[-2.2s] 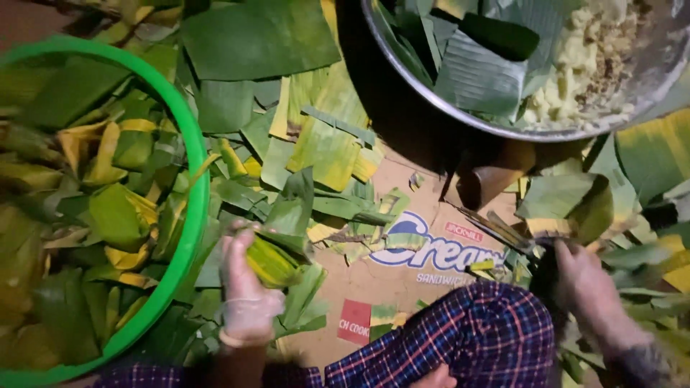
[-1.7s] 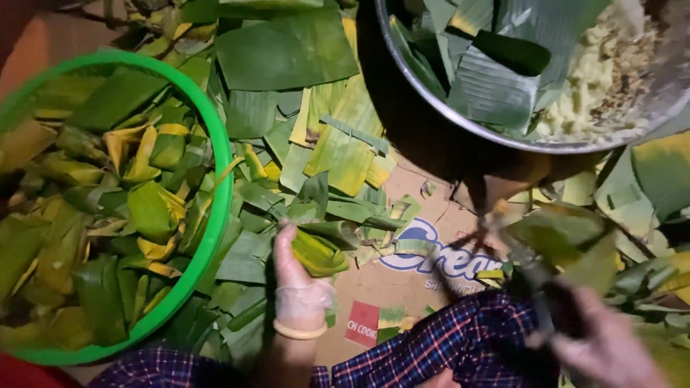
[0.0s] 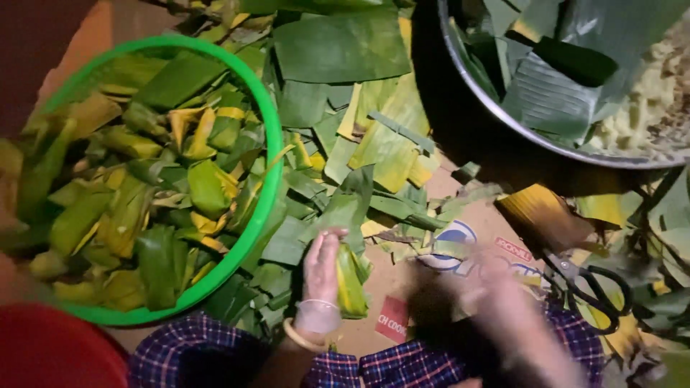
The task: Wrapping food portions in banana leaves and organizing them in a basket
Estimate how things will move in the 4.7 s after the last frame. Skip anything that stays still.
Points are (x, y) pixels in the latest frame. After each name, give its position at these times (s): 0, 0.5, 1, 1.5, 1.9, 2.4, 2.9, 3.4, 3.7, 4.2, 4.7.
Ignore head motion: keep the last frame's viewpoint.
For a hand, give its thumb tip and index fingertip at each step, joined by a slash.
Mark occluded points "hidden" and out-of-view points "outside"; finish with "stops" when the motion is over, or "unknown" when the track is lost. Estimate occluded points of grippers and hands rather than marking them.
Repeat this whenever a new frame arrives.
folded banana leaf parcel: (350, 280) (231, 230) (195, 185) (167, 148) stops
bunch of green leaf scraps: (345, 210) (345, 210) (345, 210) (345, 210) (354, 291) (351, 262) (369, 253) (488, 255) (505, 244) (414, 250) (413, 251)
long pale green leaf strip: (394, 140) (394, 140) (394, 140) (394, 140) (394, 140) (394, 140) (394, 140) (382, 121) (347, 228) (390, 272) (390, 272)
yellow-green streaked leaf wrapper: (364, 108) (364, 108) (364, 108) (364, 108) (364, 108) (364, 108) (364, 108) (364, 108) (364, 108) (364, 108) (379, 114)
left hand: (331, 241)/(348, 235) (235, 233)/(212, 197) (188, 128)/(165, 118) (316, 214)/(313, 194) (349, 295)/(362, 262) (341, 266)/(337, 268) (378, 254)/(370, 239) (348, 159)/(346, 150) (377, 318)/(391, 283) (366, 253)/(352, 229) (405, 142)/(386, 128)
right hand: (480, 273)/(472, 250) (356, 291)/(356, 260) (365, 271)/(358, 258) (366, 254)/(369, 230) (379, 292)/(370, 264) (381, 282)/(383, 271) (398, 283)/(386, 245) (511, 267)/(481, 221) (520, 249)/(490, 222) (420, 233)/(433, 226) (420, 243)/(426, 233)

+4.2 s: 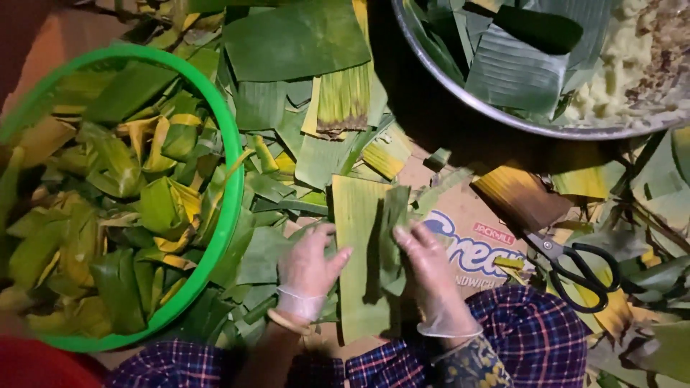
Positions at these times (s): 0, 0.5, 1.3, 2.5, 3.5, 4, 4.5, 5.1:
bunch of green leaf scraps: (394, 239) (395, 239) (418, 228) (422, 230) (363, 246) (333, 232) (319, 229) (321, 235)
yellow-green streaked leaf wrapper: (341, 101) (347, 104) (336, 224) (367, 247) (373, 263) (341, 253) (331, 249) (337, 235)
left hand: (346, 248)/(330, 226) (376, 130)/(354, 118) (284, 272)/(279, 250) (322, 247)/(310, 197) (332, 253)/(345, 242) (336, 244)/(334, 226) (332, 242)/(324, 222) (320, 277)/(328, 247)
right hand: (392, 223)/(409, 213) (397, 232)/(406, 221) (427, 226)/(439, 221) (390, 254)/(411, 223) (364, 251)/(373, 238) (392, 159)/(396, 143) (446, 196)/(472, 158) (373, 253)/(376, 212)

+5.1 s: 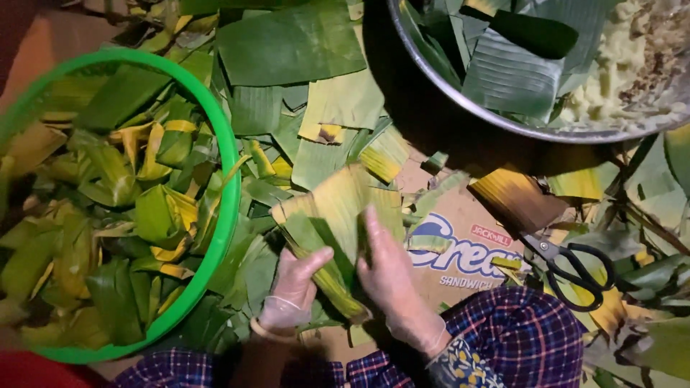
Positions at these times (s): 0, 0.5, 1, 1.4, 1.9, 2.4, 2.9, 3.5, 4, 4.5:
yellow-green streaked leaf wrapper: (329, 239) (296, 261) (348, 242) (369, 211) (376, 203) (408, 209) (409, 257) (410, 259) (391, 230) (128, 151)
left hand: (313, 284)/(320, 252) (312, 269)/(320, 239) (342, 229)/(335, 194) (375, 199)/(386, 177) (382, 183)/(390, 183) (412, 212)/(406, 179) (421, 276)/(407, 235) (415, 233)/(403, 203) (368, 227)/(379, 202) (174, 149)/(108, 121)
right hand: (366, 256)/(368, 215) (325, 295)/(322, 272) (381, 285)/(359, 235) (407, 261)/(406, 237) (417, 256)/(420, 232) (431, 240)/(423, 214) (421, 259)/(409, 231) (430, 241)/(420, 220) (405, 263)/(404, 225) (401, 247)/(410, 217)

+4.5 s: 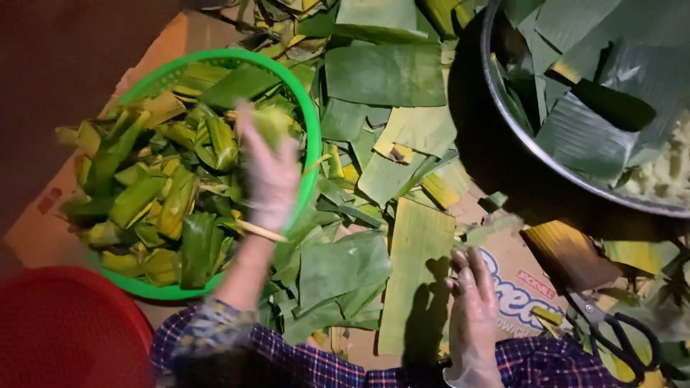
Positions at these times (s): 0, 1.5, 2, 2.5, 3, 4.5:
yellow-green streaked leaf wrapper: (272, 127) (305, 98) stops
broad green leaf with yellow edge: (386, 176) (396, 137) (453, 240) (509, 273) (441, 247) (474, 264)
left hand: (288, 136)/(248, 101) (364, 145)/(371, 135) (451, 322)/(467, 310) (431, 259)/(447, 227) (355, 249)/(365, 246) (323, 230)/(306, 189)
right hand: (460, 270)/(469, 246) (461, 271)/(462, 249) (489, 277)/(475, 272) (560, 288)/(555, 268) (559, 291)/(520, 273) (422, 275)/(429, 279)

